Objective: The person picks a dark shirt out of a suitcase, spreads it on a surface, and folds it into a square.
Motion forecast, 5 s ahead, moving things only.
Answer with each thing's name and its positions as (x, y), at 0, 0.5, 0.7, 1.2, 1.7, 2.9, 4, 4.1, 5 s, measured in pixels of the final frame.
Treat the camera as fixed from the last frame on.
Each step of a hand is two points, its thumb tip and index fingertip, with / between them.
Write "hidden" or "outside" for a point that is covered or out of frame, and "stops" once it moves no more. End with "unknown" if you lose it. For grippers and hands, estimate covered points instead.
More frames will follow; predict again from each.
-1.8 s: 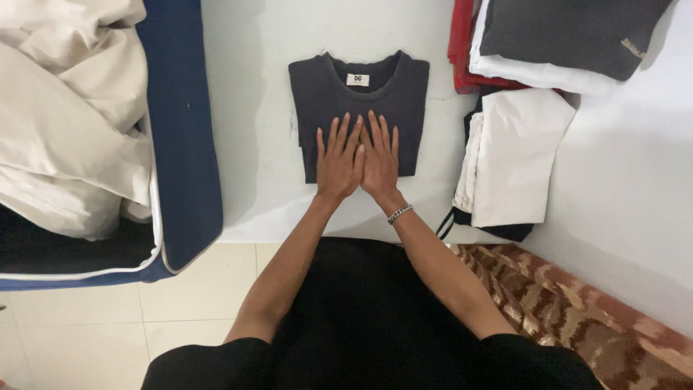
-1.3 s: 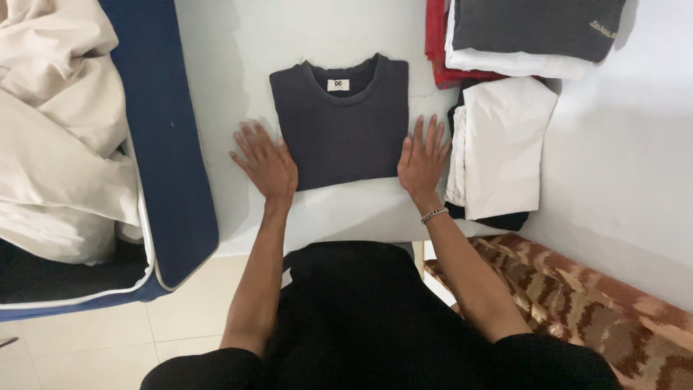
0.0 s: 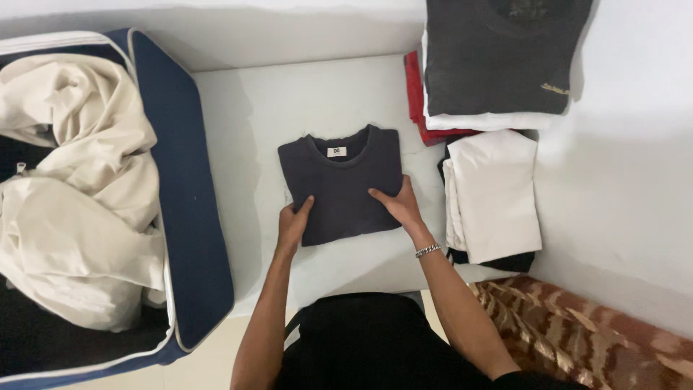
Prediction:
folded dark navy T-shirt: (342, 188) (377, 203) (410, 199) (531, 158) (564, 127) (507, 180) (481, 159) stops
crumpled cream garment: (81, 195) (81, 195) (81, 195) (81, 195) (81, 195) (81, 195) (77, 222) (56, 219) (65, 201)
crumpled blue garment: hidden hidden hidden hidden hidden hidden (165, 211) (165, 211) (190, 225)
left hand: (311, 198)/(304, 203) (333, 207)/(336, 203) (367, 210)/(365, 201) (458, 191)/(456, 169) (488, 156)/(483, 137) (351, 185)/(349, 172) (108, 209)/(66, 169) (110, 201)/(62, 165) (142, 222)/(104, 185)
right hand: (372, 190)/(392, 177) (403, 212)/(409, 200) (436, 211)/(443, 194) (552, 182)/(551, 165) (576, 153)/(570, 141) (518, 175)/(564, 163) (274, 186)/(303, 152) (239, 190)/(261, 152) (210, 171)/(195, 152)

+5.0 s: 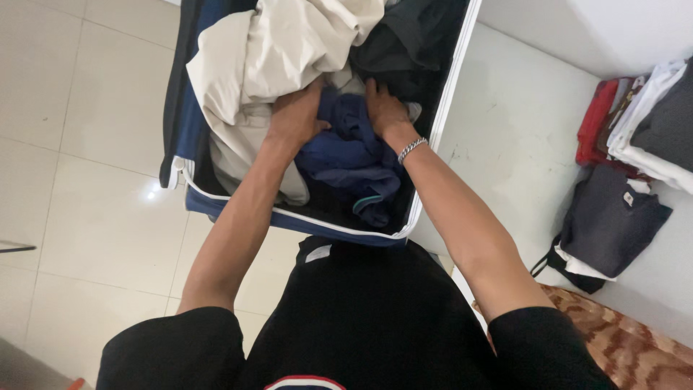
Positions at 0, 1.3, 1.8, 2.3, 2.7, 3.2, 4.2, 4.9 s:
crumpled cream garment: (271, 70) (286, 111) (283, 104) (269, 106) (282, 102) (312, 160) (426, 191) (426, 191)
black shirt with white lettering: (406, 41) (406, 41) (406, 41) (406, 41) (396, 44) (195, 67) (324, 80) (324, 80)
crumpled blue garment: (346, 149) (223, 144) (237, 175) stops
left hand: (327, 128)/(319, 78) (187, 57)/(203, 66) (192, 67)/(180, 39) (335, 135)/(316, 100) (375, 35)/outside (184, 64)/(167, 57) (339, 114)/(336, 73) (549, 194)/(549, 154)
right hand: (378, 110)/(373, 85) (322, 251)/(326, 244) (330, 182)/(362, 99) (328, 159)/(322, 135) (346, 172)/(342, 135) (338, 137)/(367, 85) (389, 144)/(401, 114) (550, 192)/(572, 175)

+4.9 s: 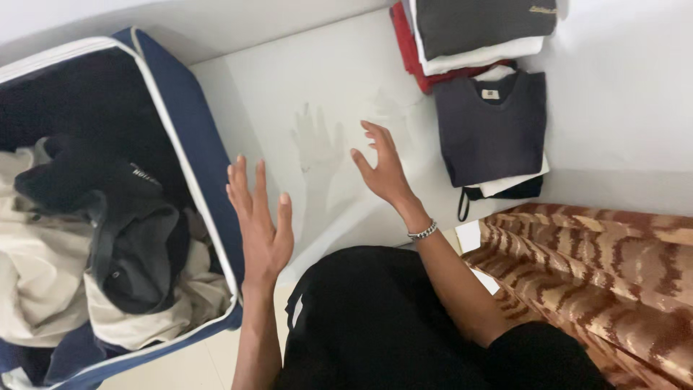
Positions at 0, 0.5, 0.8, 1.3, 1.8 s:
left hand: (284, 196)/(259, 161) (430, 142)/(410, 142) (454, 134)/(433, 139) (464, 140)/(465, 143) (464, 141)/(471, 143)
right hand: (353, 153)/(361, 123) (515, 142)/(540, 129) (514, 142)/(540, 135) (523, 144)/(542, 141) (530, 165)/(498, 181)

